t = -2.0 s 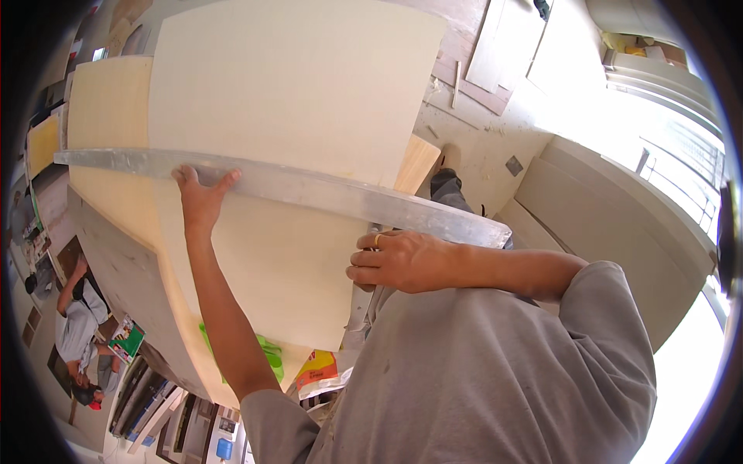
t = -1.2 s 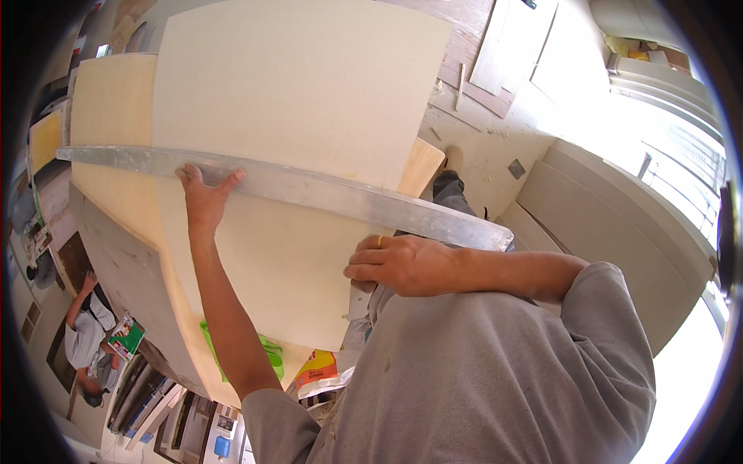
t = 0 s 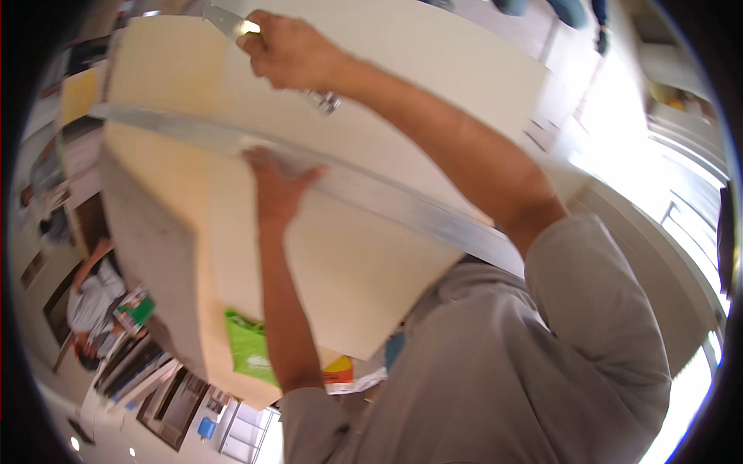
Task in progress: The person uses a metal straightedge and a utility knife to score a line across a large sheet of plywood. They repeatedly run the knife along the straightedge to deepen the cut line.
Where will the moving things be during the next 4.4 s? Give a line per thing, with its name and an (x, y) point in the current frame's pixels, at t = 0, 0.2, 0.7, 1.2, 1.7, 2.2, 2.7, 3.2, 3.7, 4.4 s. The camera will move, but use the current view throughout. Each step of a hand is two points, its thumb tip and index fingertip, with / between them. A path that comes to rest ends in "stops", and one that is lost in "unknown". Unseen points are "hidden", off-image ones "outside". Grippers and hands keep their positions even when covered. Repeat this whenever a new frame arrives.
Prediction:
metal utility knife: (269, 53) (427, 87) (524, 163) (520, 210) (519, 219) (523, 191) (492, 199) (453, 306) (457, 298) (481, 250)
long metal straightedge: (319, 172) (338, 182) (338, 183) (338, 185) (319, 174) (299, 164) (326, 175) (340, 186) (341, 185) (304, 165)
right hand: (243, 58)/(254, 55) (413, 69)/(399, 67) (520, 166)/(503, 144) (509, 213)/(503, 209) (508, 221)/(496, 214) (518, 195)/(506, 175) (484, 204)/(466, 191) (458, 303)/(432, 302) (461, 298)/(437, 293) (472, 265)/(460, 242)

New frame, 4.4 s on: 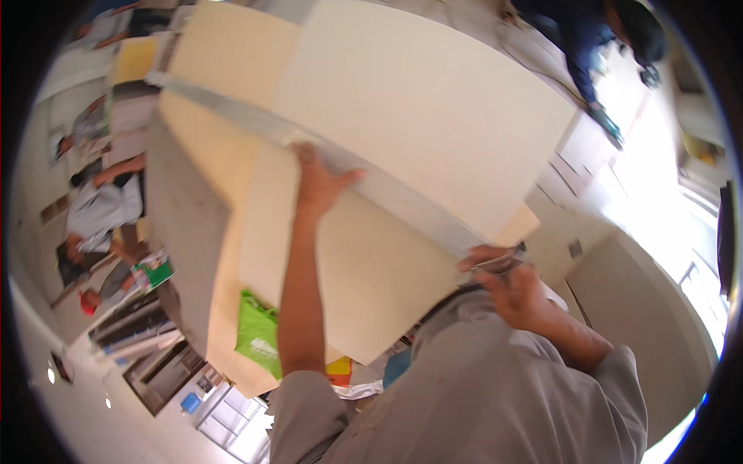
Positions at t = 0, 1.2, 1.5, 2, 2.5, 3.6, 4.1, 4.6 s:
metal utility knife: (492, 263) (286, 91) (250, 149) (255, 135) (290, 80) (512, 264) (493, 277) (492, 277)
long metal straightedge: (346, 167) (326, 155) (325, 150) (323, 148) hidden (374, 188) stops
left hand: (361, 174)/(302, 144) (364, 175)/(306, 146) (353, 182)/(316, 149) (357, 174)/(322, 146) unknown
right hand: (482, 277)/(475, 253) (291, 100)/(271, 87) (270, 152)/(238, 142) (270, 135)/(250, 131) (283, 88)/(287, 88) (498, 279)/(503, 243) (486, 275)/(495, 243) (487, 275)/(496, 244)

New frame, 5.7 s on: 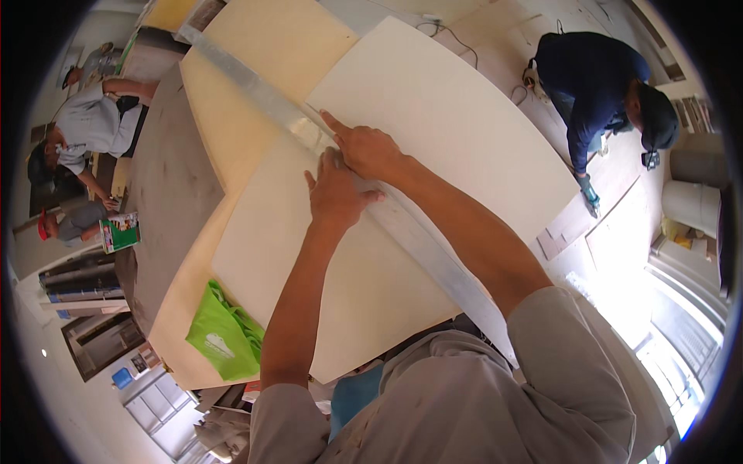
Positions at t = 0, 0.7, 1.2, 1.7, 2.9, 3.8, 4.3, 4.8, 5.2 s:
metal utility knife: (331, 128) (321, 124) (319, 122) (320, 127) (318, 122) (317, 124) (345, 145) (385, 180) (440, 233)
long metal straightedge: (352, 173) (352, 172) (358, 178) (356, 175) (358, 177) (365, 185) (374, 193) (373, 191) (379, 194)
left hand: (380, 199)/(342, 152) (392, 215)/(346, 152) (390, 214)/(348, 153) (391, 213)/(346, 153) (391, 218)/(342, 154) (389, 213)/(348, 157) (386, 209)/(339, 152) (382, 207)/(337, 151) (377, 201)/(333, 148)
right hand: (338, 145)/(329, 117) (334, 144)/(318, 111) (332, 139)/(316, 111) (330, 141)/(323, 113) (328, 135)/(318, 109) (335, 141)/(317, 111) (370, 168)/(348, 134) (414, 209)/(389, 172) (467, 259)/(443, 226)

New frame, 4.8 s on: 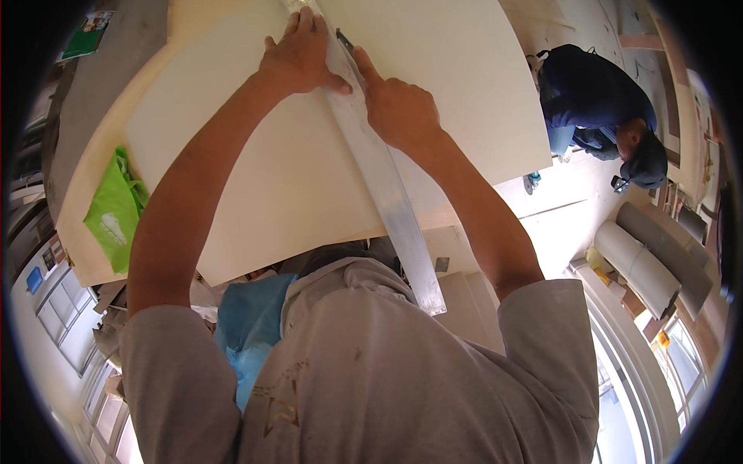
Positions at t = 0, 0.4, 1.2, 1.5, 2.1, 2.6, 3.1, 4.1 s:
metal utility knife: (355, 60) (392, 138) (429, 237) (452, 199) outside outside outside (336, 31)
long metal straightedge: (336, 70) (340, 76) (335, 75) (328, 74) (322, 54) (322, 53) (322, 58) (333, 68)
right hand: (374, 102)/(363, 55) (411, 178)/(399, 131) (446, 265)/(438, 234) (450, 224)/(465, 182) (305, 17)/outside (311, 16)/outside (309, 15)/outside (350, 65)/(344, 26)

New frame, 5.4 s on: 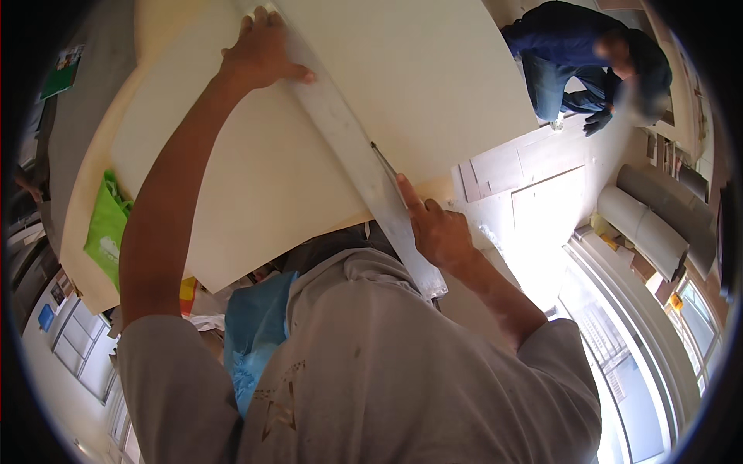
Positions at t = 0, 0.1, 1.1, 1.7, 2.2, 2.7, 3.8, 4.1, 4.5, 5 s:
metal utility knife: (392, 173) (396, 181) hidden (285, 144) (364, 129) (358, 118) outside outside outside (288, 4)
long metal straightedge: (300, 64) (301, 63) (296, 40) (306, 59) (298, 47) (297, 57) (285, 43) (284, 43) (284, 41) (306, 63)
left hand: (304, 77)/(271, 14) (302, 75)/(270, 14) (306, 75)/(271, 10) (309, 77)/(276, 10) (308, 78)/(272, 13) (339, 138)/(299, 50) (343, 143)/(304, 57) (342, 143)/(305, 58) (341, 142)/(305, 57) (341, 133)/(307, 48)
right hand: (418, 218)/(402, 174) (420, 225)/(405, 183) (190, 418)/(73, 385) (174, 385)/(124, 361) (349, 156)/(364, 144) (354, 142)/(365, 116) outside outside outside (295, 17)/outside

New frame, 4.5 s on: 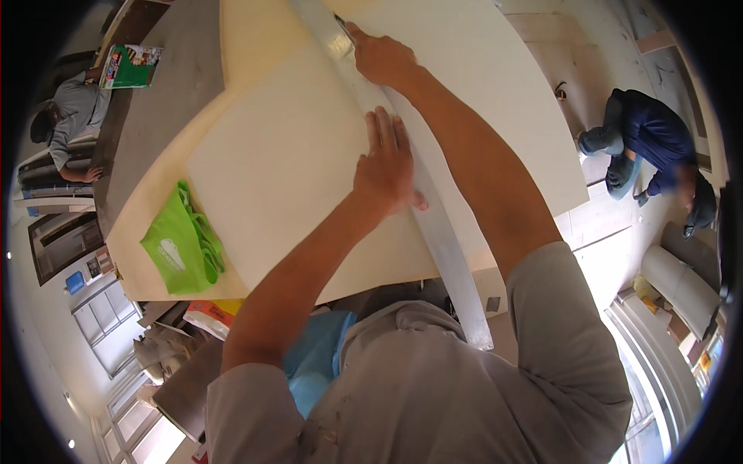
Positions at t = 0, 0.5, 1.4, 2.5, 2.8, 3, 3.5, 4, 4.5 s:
metal utility knife: (351, 35) (374, 64) (443, 208) (354, 51) (348, 44) (353, 55) (411, 146) (451, 240) (466, 274)
long metal straightedge: (373, 103) (392, 128) (387, 130) (373, 115) (373, 113) (375, 114) (378, 126) (382, 133) (383, 131)
left hand: (417, 205)/(391, 121) (418, 197)/(393, 114) (406, 192)/(381, 108) (410, 203)/(384, 120) (414, 204)/(387, 122) (412, 201)/(384, 120) (407, 198)/(381, 114) stops
right hand: (357, 46)/(351, 25) (381, 79)/(372, 41) (456, 238)/(452, 203) (365, 69)/(358, 37) (352, 51)/(350, 31) (361, 65)/(355, 41) (425, 173)/(417, 139) (467, 274)/(464, 241) (478, 307)/(474, 277)

